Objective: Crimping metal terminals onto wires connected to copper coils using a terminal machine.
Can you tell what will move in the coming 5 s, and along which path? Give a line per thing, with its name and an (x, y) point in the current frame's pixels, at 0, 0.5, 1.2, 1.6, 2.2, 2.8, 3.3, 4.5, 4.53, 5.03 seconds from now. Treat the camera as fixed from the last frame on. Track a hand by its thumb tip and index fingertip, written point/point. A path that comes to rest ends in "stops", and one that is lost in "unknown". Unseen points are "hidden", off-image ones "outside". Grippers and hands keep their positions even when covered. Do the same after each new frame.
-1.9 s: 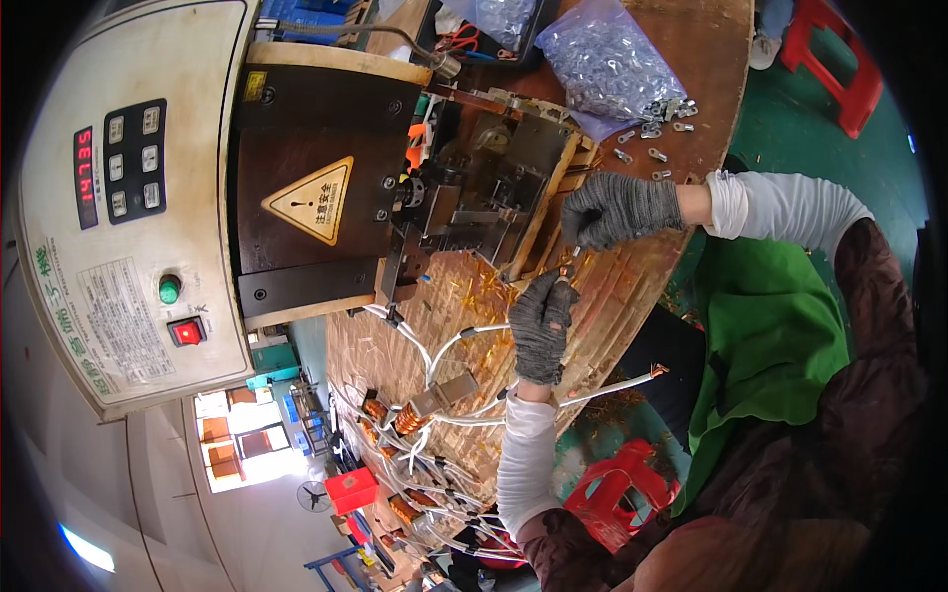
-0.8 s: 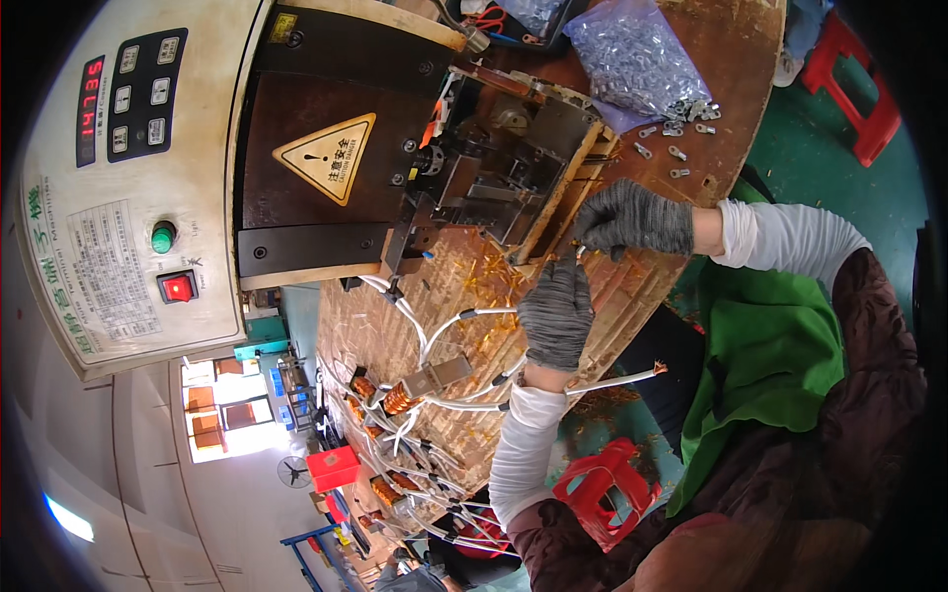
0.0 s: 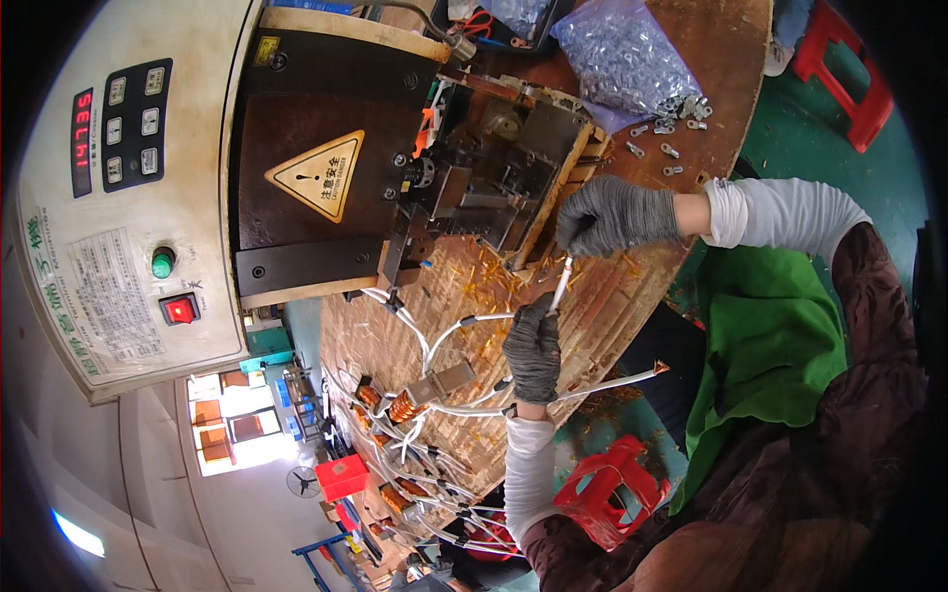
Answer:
copper coil with white wires: (428, 392) (429, 392) (422, 387) (422, 387) (419, 386) (423, 391) (432, 388) (419, 406) (416, 407) (413, 413)
metal ring terminal: (570, 258) (538, 222) (509, 206) (500, 210) (500, 210) (510, 212) hidden hidden hidden hidden
left hand: (546, 315)/(546, 298) (509, 287)/(512, 268) (484, 270)/(486, 251) (478, 271)/(480, 253) (477, 272)/(479, 255) (485, 277)/(487, 255) (321, 306)/(323, 300) (485, 421)/(480, 412) (490, 420)/(484, 410) (554, 390)/(537, 376)
right hand: (576, 251)/(568, 244) (540, 217)/(529, 215) (514, 198)/(505, 190) (508, 197)/(499, 192) (507, 196)/(502, 192) (516, 197)/(515, 197) (596, 172)/(594, 174) (647, 353)/(653, 331) (645, 351)/(654, 327) (649, 301)/(651, 286)

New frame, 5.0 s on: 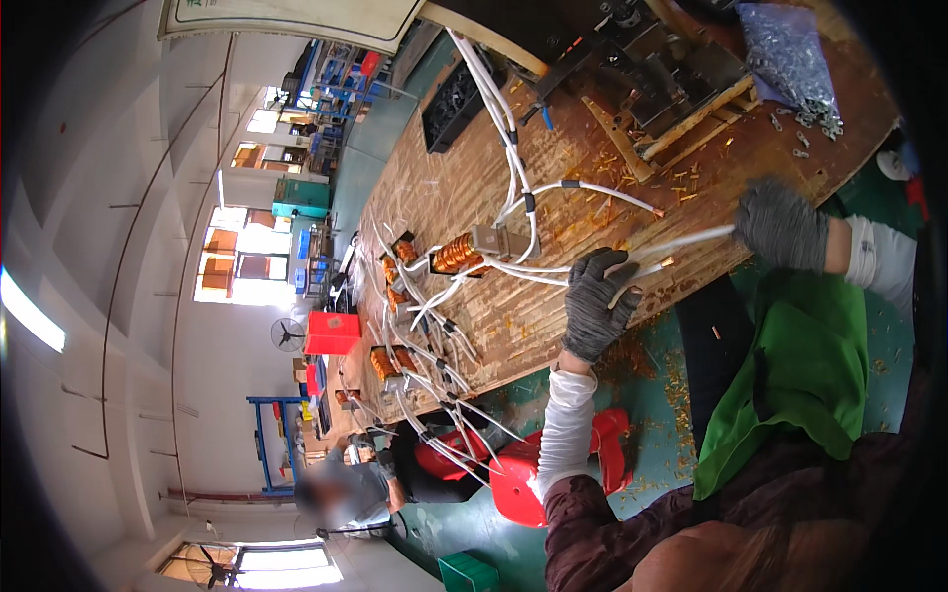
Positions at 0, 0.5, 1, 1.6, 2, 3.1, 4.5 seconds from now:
copper coil with white wires: (481, 247) (489, 236) (516, 228) (522, 223) (520, 227) (530, 216) (528, 219)
metal ring terminal: hidden hidden hidden hidden hidden (777, 112) (724, 168)
left hand: (635, 283)/(623, 263) (687, 205)/(687, 174) (708, 201)/(713, 191) (710, 190)/(709, 200) (713, 201)/(718, 198) (705, 185)/(707, 184) (706, 186)/(709, 181)
right hand: (749, 242)/(756, 230) (740, 206)/(749, 192) (761, 158)/(757, 145) (731, 193)/(733, 182) (755, 197)/(759, 174) (801, 153)/(787, 148) (733, 166)/(722, 162)

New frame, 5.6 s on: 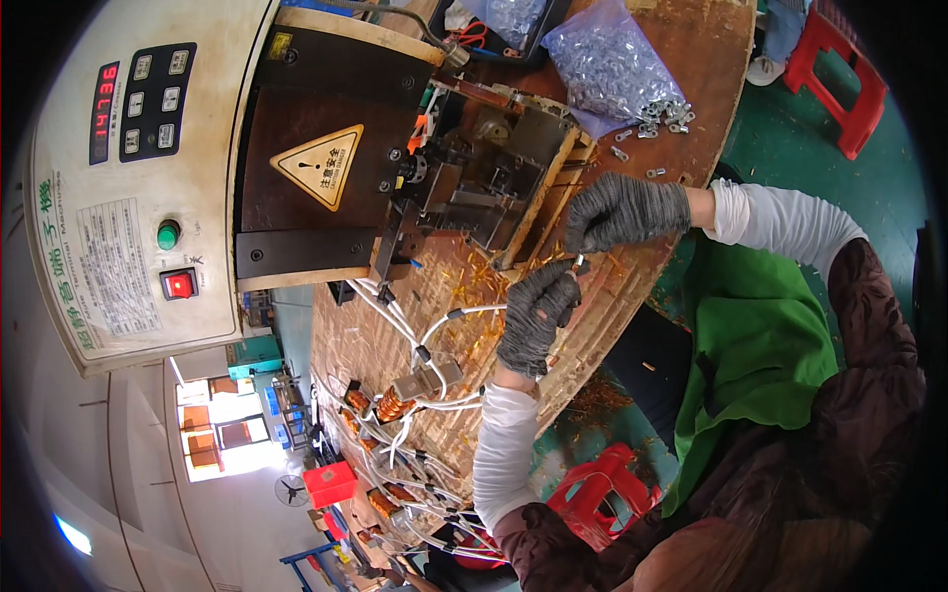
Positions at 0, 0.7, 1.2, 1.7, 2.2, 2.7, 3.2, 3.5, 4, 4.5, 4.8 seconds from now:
metal ring terminal: (579, 260) (577, 262) (559, 248) (528, 217) (504, 209) (489, 208) (491, 207) (488, 206) (490, 206) (578, 261) (636, 289)
left hand: (573, 280)/(578, 270) (574, 276)/(576, 265) (549, 311)/(540, 281) (504, 284)/(505, 262) (477, 274)/(477, 251) (465, 265)/(467, 250) (463, 266)/(465, 251) (461, 267)/(460, 252) (464, 266)/(464, 253) (530, 326)/(531, 295) (472, 373)/(470, 356)
right hand: (589, 250)/(577, 249) (591, 249)/(581, 244) (567, 236)/(559, 233) (537, 211)/(524, 211) (507, 204)/(498, 203) (496, 197)/(490, 197) (498, 193)/(492, 194) (495, 190)/(493, 192) (497, 190)/(497, 193) (586, 251)/(579, 245) (650, 288)/(645, 280)

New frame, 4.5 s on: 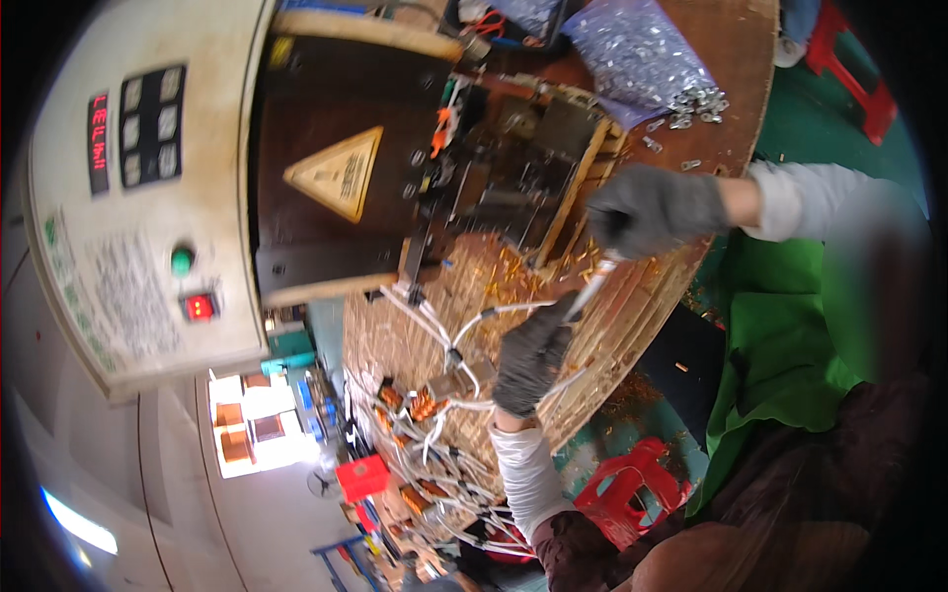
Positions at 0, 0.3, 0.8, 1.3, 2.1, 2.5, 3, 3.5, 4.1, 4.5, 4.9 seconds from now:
copper coil with white wires: (444, 392) (439, 397) (440, 393) (436, 399) (429, 408) (437, 419) (450, 405) (474, 426) (472, 433) (480, 412) (484, 417)
metal ring terminal: (609, 262) (668, 287) (661, 292) stops
left hand: (561, 329)/(562, 297) (503, 376)/(501, 359) (526, 303)/(524, 292) (507, 303)/(504, 289) (364, 294)/(383, 300) (359, 380)/(378, 379) (369, 449)/(403, 431) (534, 440)/(526, 420) (529, 316)/(520, 292) (567, 292)/(562, 277) (554, 297)/(552, 282)
right hand: (616, 251)/(609, 244) (682, 285)/(676, 277) (639, 262)/(636, 250) (529, 298)/(549, 306) (537, 293)/(556, 291) (520, 299)/(544, 294) (504, 278)/(523, 267) (550, 289)/(562, 280) (555, 287)/(567, 267) (567, 213)/(591, 225) (578, 283)/(581, 271)

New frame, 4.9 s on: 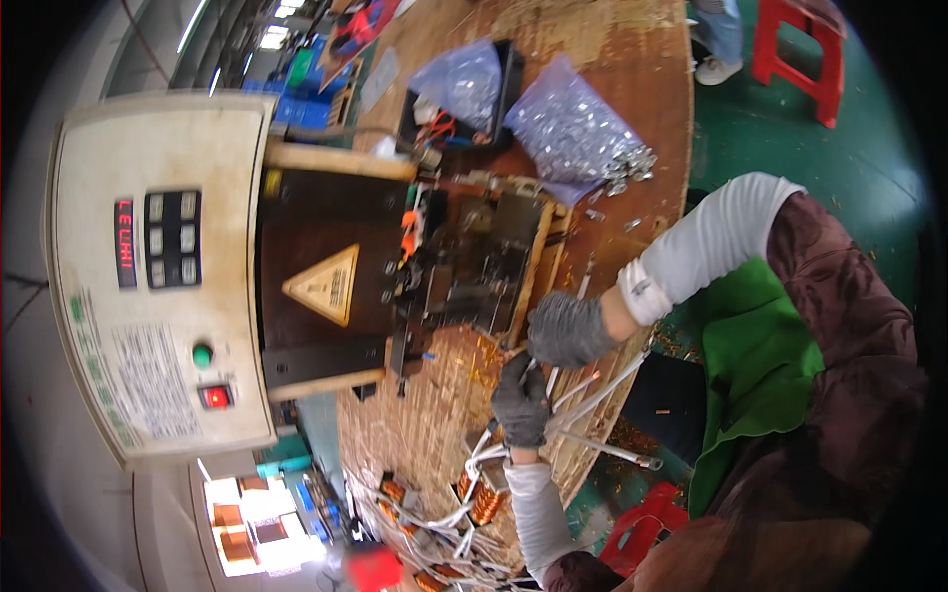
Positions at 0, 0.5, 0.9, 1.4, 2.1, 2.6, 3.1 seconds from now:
right hand: (553, 351)/(555, 340) (644, 225)/(640, 211) (646, 239)/(635, 236) (651, 252)/(639, 248) (547, 331)/(539, 331) stops

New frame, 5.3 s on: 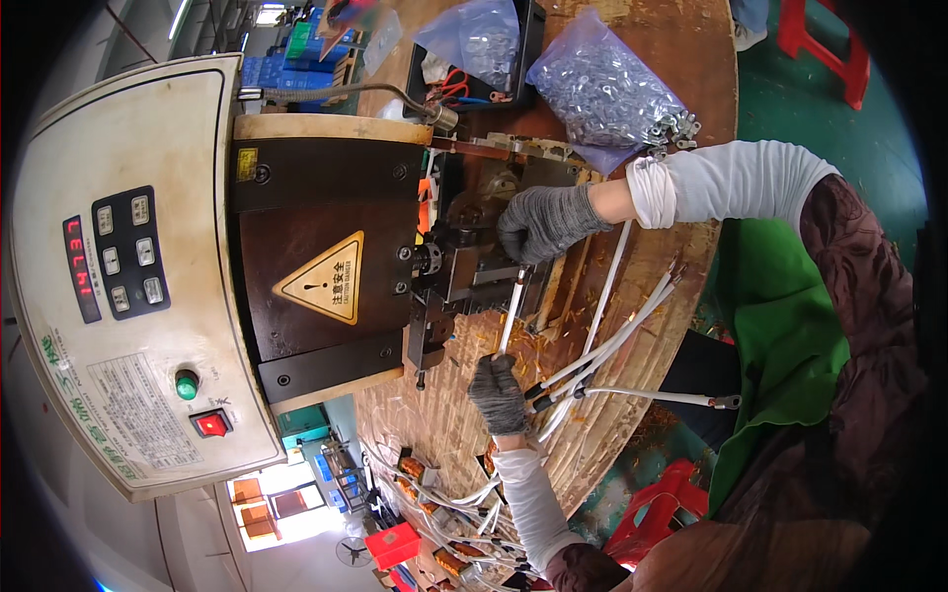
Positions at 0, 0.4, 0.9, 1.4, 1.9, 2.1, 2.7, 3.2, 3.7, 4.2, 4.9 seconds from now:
copper coil with white wires: (496, 462) (501, 452) (527, 438) (532, 434) (526, 435) (527, 435) (527, 434) (526, 439) (530, 438) (517, 442) (509, 475)
metal ring terminal: (521, 274) (515, 277) (513, 275) (513, 280) (506, 287) (508, 288) (508, 286) (512, 288) (536, 296) hidden hidden
left hand: (496, 357)/(505, 358) (495, 355)/(504, 359) (494, 354)/(505, 359) (488, 351)/(495, 358) (483, 356)/(488, 365) (485, 359)/(489, 366) (487, 356)/(492, 366) (489, 360)/(493, 367) (487, 379)/(492, 387) (384, 387)/(398, 375) (578, 376)/(533, 348)
right hand: (530, 260)/(523, 257) (524, 261)/(517, 253) (520, 259)/(514, 252) (516, 263)/(507, 257) (517, 260)/(511, 253) (514, 263)/(522, 257) (517, 259)/(514, 249) (522, 262)/(518, 254) (561, 247)/(559, 249) (663, 244)/(660, 240) (636, 300)/(625, 288)

